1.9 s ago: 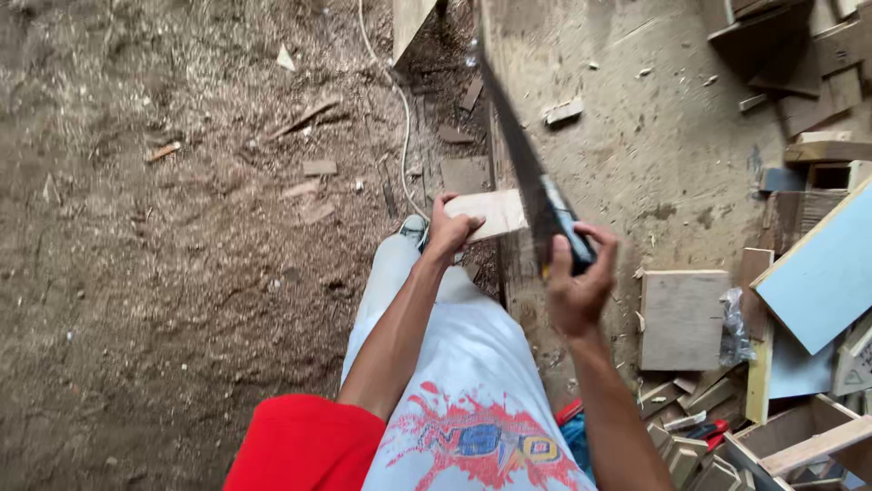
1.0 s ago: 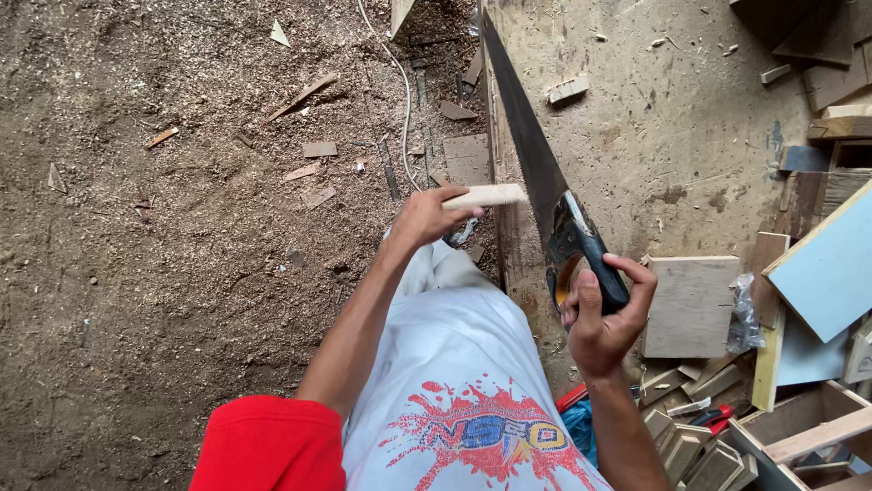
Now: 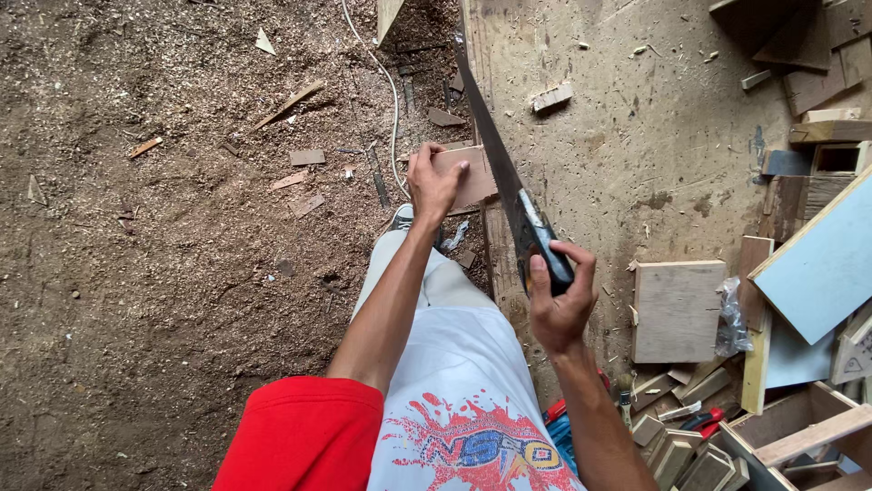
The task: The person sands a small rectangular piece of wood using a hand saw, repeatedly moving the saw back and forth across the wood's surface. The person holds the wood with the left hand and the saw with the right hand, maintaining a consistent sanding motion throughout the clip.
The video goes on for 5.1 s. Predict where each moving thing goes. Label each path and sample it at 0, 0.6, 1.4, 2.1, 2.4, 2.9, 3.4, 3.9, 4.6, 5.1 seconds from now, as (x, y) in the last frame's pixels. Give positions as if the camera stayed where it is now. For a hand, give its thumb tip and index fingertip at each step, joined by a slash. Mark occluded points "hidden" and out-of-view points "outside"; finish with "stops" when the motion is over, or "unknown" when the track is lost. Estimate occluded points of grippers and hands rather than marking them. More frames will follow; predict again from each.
hand saw with black handle: (508, 184) (487, 192) (492, 217) (485, 197) (480, 182) (483, 170) (476, 163) (477, 162) (495, 213) (507, 194)
left hand: (465, 162)/(443, 149) (455, 156)/(430, 157) (457, 153)/(429, 155) (457, 154)/(434, 145) (457, 165)/(435, 160) (467, 172)/(435, 152) (468, 184)/(429, 150) stops
right hand: (536, 256)/(553, 243) (512, 270)/(531, 254) (513, 309)/(534, 290) (516, 232)/(534, 213) (499, 220)/(515, 205) (507, 215)/(523, 201) (497, 188)/(512, 173) (502, 186)/(519, 174) (531, 246)/(556, 219) (526, 216)/(547, 195)

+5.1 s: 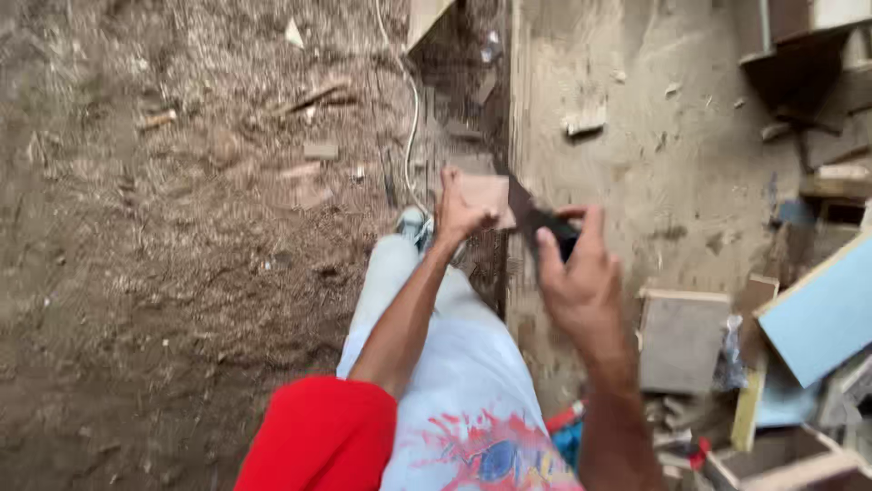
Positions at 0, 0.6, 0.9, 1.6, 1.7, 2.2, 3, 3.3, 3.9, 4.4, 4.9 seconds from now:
hand saw with black handle: (529, 218) (533, 222) (520, 228) (549, 237) (525, 222) (527, 218) (527, 219) (530, 212) (532, 227) stops
small rectangular plywood piece: (484, 202) (473, 191) (477, 206) (480, 197) (482, 211) (475, 202) (477, 208) (479, 202) (478, 210) (490, 219) (490, 219)
left hand: (479, 202)/(446, 164) (478, 213)/(440, 177) (480, 211)/(441, 172) (482, 212)/(431, 168) (480, 210)/(439, 172) (482, 215)/(437, 178) (487, 216)/(436, 186) (487, 214)/(423, 179) (433, 191)/(436, 200) (412, 229)/(417, 231) (440, 215)/(444, 195)
right hand: (546, 240)/(566, 222) (556, 240)/(575, 225) (534, 242)/(550, 226) (573, 247)/(594, 226) (557, 227)/(577, 210) (553, 235)/(573, 217) (552, 248)/(573, 229) (552, 222)/(575, 206) (571, 242)/(590, 231) (563, 244)/(581, 230) (565, 244)/(579, 230)

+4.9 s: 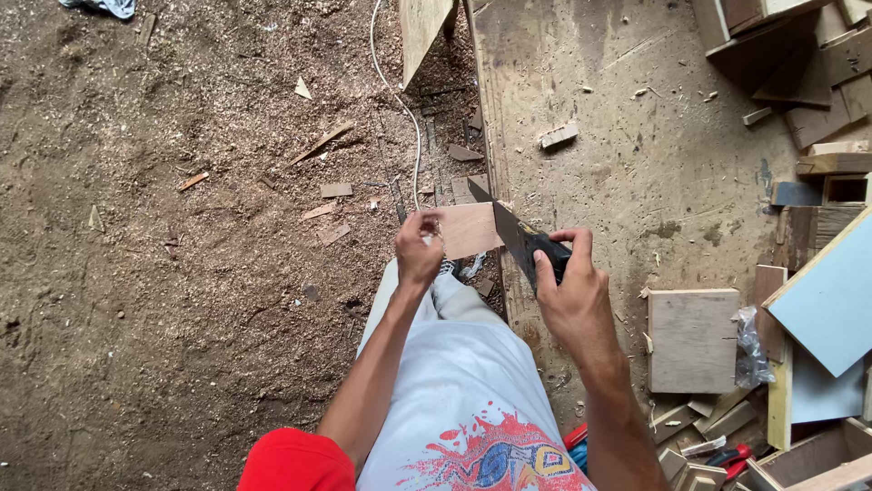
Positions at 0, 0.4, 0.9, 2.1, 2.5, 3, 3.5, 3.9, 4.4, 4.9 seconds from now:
hand saw with black handle: (514, 235) (516, 240) (516, 241) (505, 234) (505, 234) (495, 220) (497, 224) (502, 227) stops
left hand: (438, 233)/(440, 214) (504, 228)/(499, 212) (506, 234)/(491, 233) (474, 214)/(451, 212) (478, 212)/(455, 212) (474, 212)/(453, 210) (485, 242)/(450, 198) (471, 256)/(471, 197) (467, 231)/(479, 200) (469, 235)/(478, 201)
right hand: (543, 253)/(558, 238) (542, 258)/(560, 242) (540, 256)/(556, 240) (530, 254)/(538, 239) (522, 255)/(538, 233) (507, 249)/(516, 232) (510, 251)/(523, 236) (515, 258)/(526, 243) stops

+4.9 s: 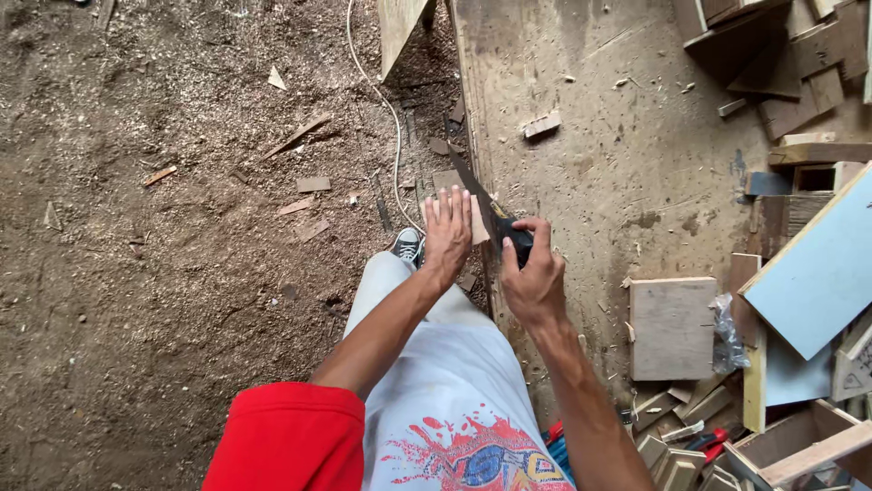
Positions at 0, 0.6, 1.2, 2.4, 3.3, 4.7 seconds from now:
hand saw with black handle: (488, 213) (489, 215) (496, 209) (504, 207) (514, 178) (507, 212)
small rectangular plywood piece: (459, 221) (463, 224) (468, 215) (475, 204) (479, 208) (479, 199)
left hand: (458, 220)/(466, 185) (462, 223)/(470, 187) (462, 236)/(472, 187) (464, 205)/(478, 170) (469, 244)/(468, 182) (467, 199)/(466, 193)
right hand: (510, 238)/(518, 223) (515, 250)/(526, 237) (515, 270)/(530, 257) (517, 221)/(531, 207) (541, 263)/(560, 253) (545, 292)/(564, 280)

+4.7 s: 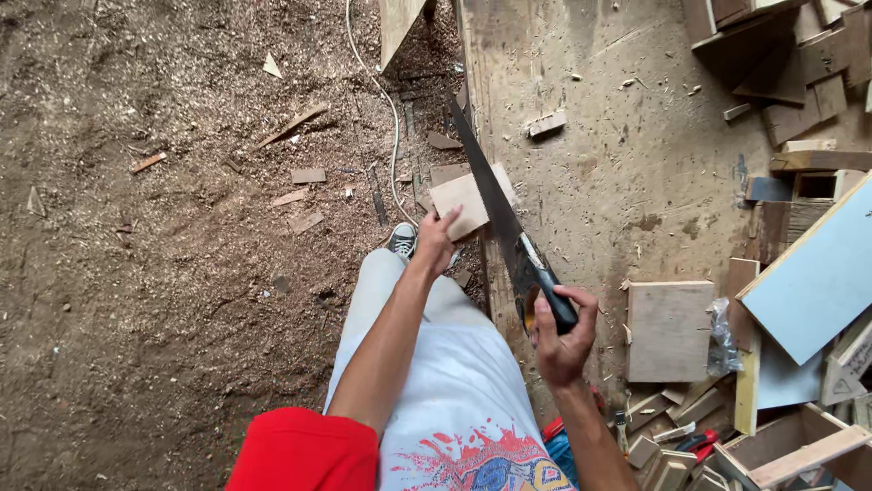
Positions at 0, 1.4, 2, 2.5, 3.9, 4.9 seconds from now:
hand saw with black handle: (504, 221) (492, 228) (488, 215) (486, 224) (483, 209) (501, 237)
small rectangular plywood piece: (471, 202) (457, 223) (452, 218) (457, 203) (454, 219) (457, 221)
left hand: (460, 202)/(459, 195) (455, 211)/(435, 202) (449, 208)/(429, 205) (454, 203)/(432, 202) (455, 207)/(434, 211) (455, 210)/(430, 216)
right hand: (542, 302)/(561, 291) (512, 261)/(530, 239) (515, 271)/(533, 253) (501, 297)/(523, 264) (505, 257)/(530, 254) (543, 308)/(571, 302)

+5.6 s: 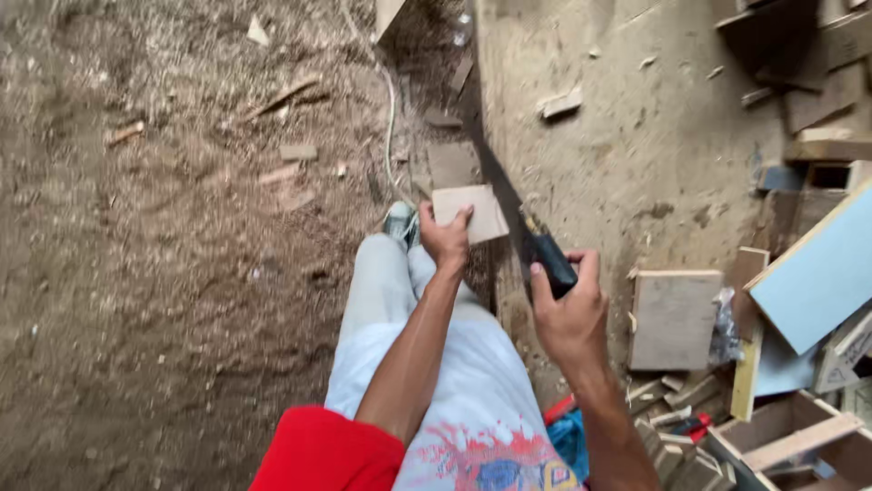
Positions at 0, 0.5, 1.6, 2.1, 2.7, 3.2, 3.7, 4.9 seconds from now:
hand saw with black handle: (512, 215) (501, 198) (492, 188) (504, 202) (491, 175) (492, 192) (500, 180) (509, 192)
left hand: (471, 198)/(444, 199) (470, 201)/(443, 205) (469, 199)/(442, 205) (468, 198)/(440, 205) (468, 200)/(441, 206) (469, 201)/(440, 207) (467, 204)/(439, 209) (486, 234)/(429, 185)
right hand: (537, 260)/(564, 253) (522, 244)/(557, 227) (517, 247)/(544, 223) (533, 274)/(561, 253) (509, 222)/(534, 200) (510, 236)/(536, 213) (517, 231)/(540, 213) (532, 240)/(532, 248)

